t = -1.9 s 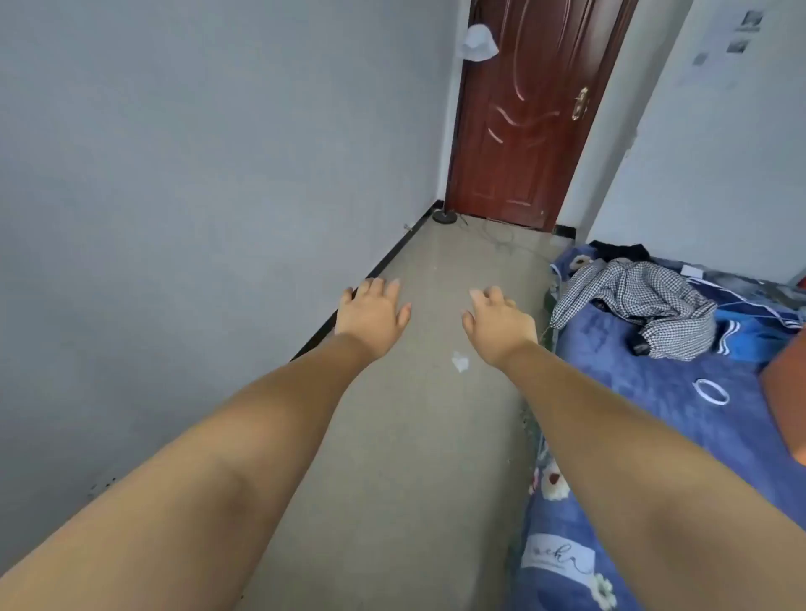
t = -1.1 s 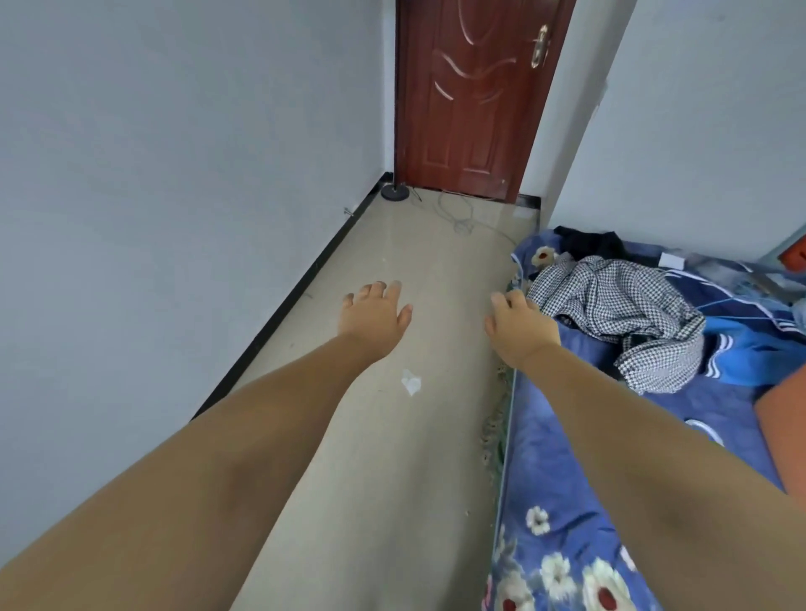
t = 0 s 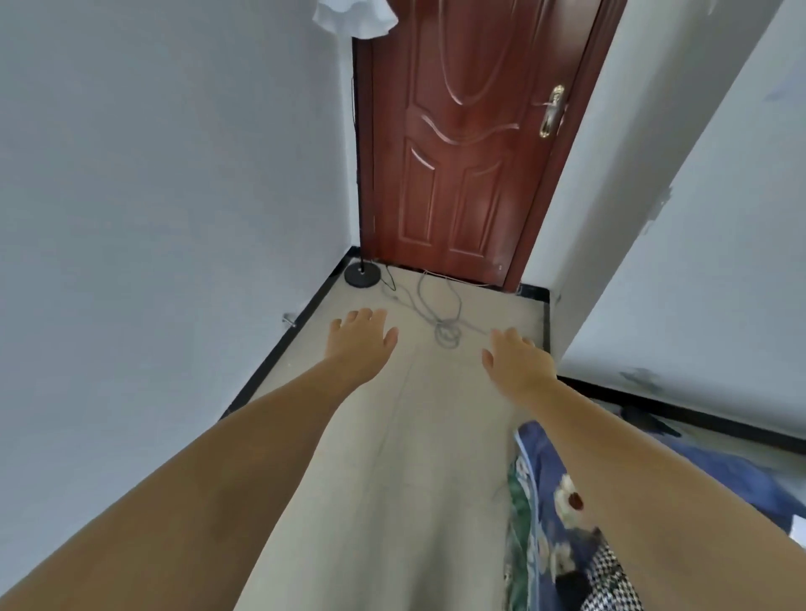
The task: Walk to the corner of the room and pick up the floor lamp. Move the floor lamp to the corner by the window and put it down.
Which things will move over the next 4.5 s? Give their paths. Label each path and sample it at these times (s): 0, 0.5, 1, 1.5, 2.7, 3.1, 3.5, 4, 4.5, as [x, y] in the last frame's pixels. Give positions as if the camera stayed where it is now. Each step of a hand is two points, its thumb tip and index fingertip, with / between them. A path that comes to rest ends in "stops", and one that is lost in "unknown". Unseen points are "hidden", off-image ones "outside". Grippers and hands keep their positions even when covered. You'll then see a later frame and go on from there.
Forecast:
black floor lamp with white shade: [358, 157] [358, 157] [358, 157] [358, 157] [349, 178] [347, 162] [336, 125] [312, 133] [298, 178]
black power cord with inline switch: [390, 280] [390, 280] [390, 280] [390, 280] [351, 244] [352, 245] [337, 212] [305, 238] [251, 374]
left hand: [391, 328]/[380, 315] [390, 203]/[383, 203] [405, 163]/[399, 167] [383, 181]/[375, 186] [360, 179]/[359, 180] [357, 170]/[355, 168] [344, 134]/[342, 129] [320, 146]/[323, 138] [296, 213]/[304, 202]
right hand: [487, 348]/[494, 340] [448, 212]/[452, 213] [441, 173]/[444, 175] [400, 193]/[402, 194] [354, 222]/[355, 226] [358, 214]/[360, 211] [349, 189]/[354, 182] [331, 212]/[334, 204] [312, 300]/[319, 289]

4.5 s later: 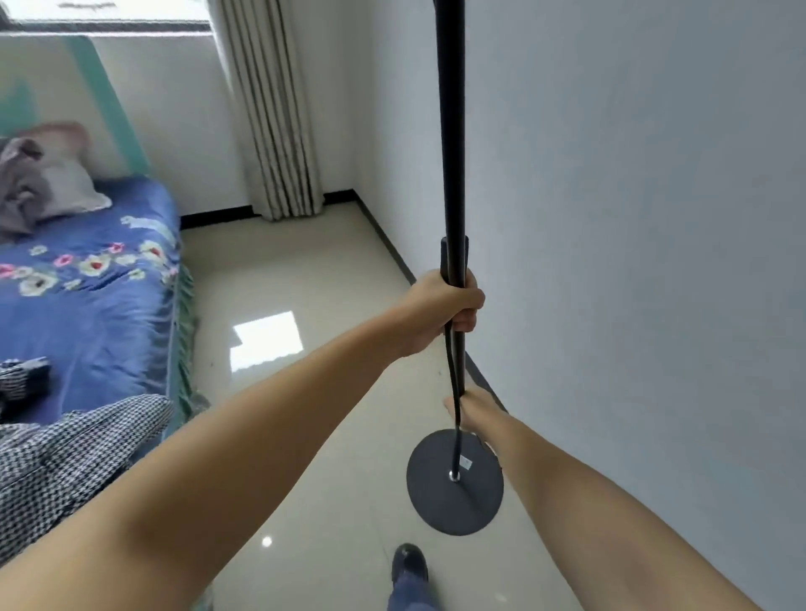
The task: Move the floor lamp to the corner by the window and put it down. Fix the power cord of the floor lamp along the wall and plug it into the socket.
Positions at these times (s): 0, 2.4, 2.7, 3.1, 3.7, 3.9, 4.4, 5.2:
black floor lamp with white shade: [455, 258] [332, 90] [342, 116] stops
black power cord with inline switch: [451, 365] [330, 128] [340, 148] [341, 150] [358, 155] [365, 153] [368, 150] [372, 162]
left hand: [472, 310]/[458, 298] [335, 104]/[331, 97] [343, 127]/[339, 120] [347, 127]/[342, 124] [354, 149]/[352, 150] [360, 145]/[360, 145] [366, 146]/[367, 152] [368, 150]/[368, 158]
right hand: [455, 405]/[456, 408] [334, 146]/[331, 142] [342, 164]/[342, 169] [344, 163]/[346, 168] [356, 159]/[355, 160] [364, 157]/[363, 160] [366, 145]/[366, 150] [369, 169]/[364, 172]

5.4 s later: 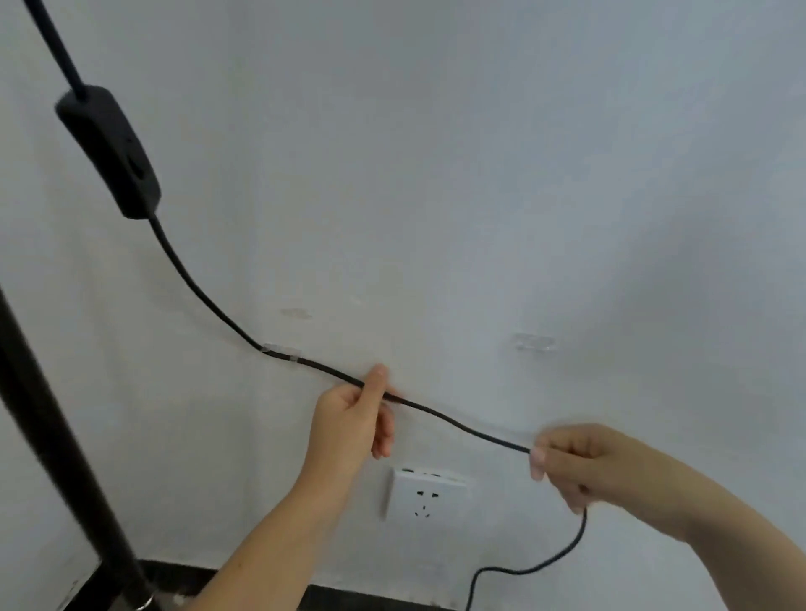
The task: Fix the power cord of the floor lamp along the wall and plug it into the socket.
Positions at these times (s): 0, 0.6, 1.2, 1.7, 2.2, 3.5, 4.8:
black power cord with inline switch: [428, 411] [472, 367] [480, 348] [490, 340] [479, 338] [496, 301] [492, 293]
left hand: [381, 365]/[392, 417] [434, 350]/[455, 390] [427, 340]/[453, 369] [560, 440]/[563, 470] [563, 430]/[560, 463] [397, 577]/[398, 602] [417, 573]/[416, 576]
right hand: [525, 454]/[537, 484] [568, 330]/[587, 365] [561, 419]/[527, 446] [559, 465]/[552, 518] [566, 483]/[552, 514] [472, 559]/[469, 576] [526, 578]/[522, 598]

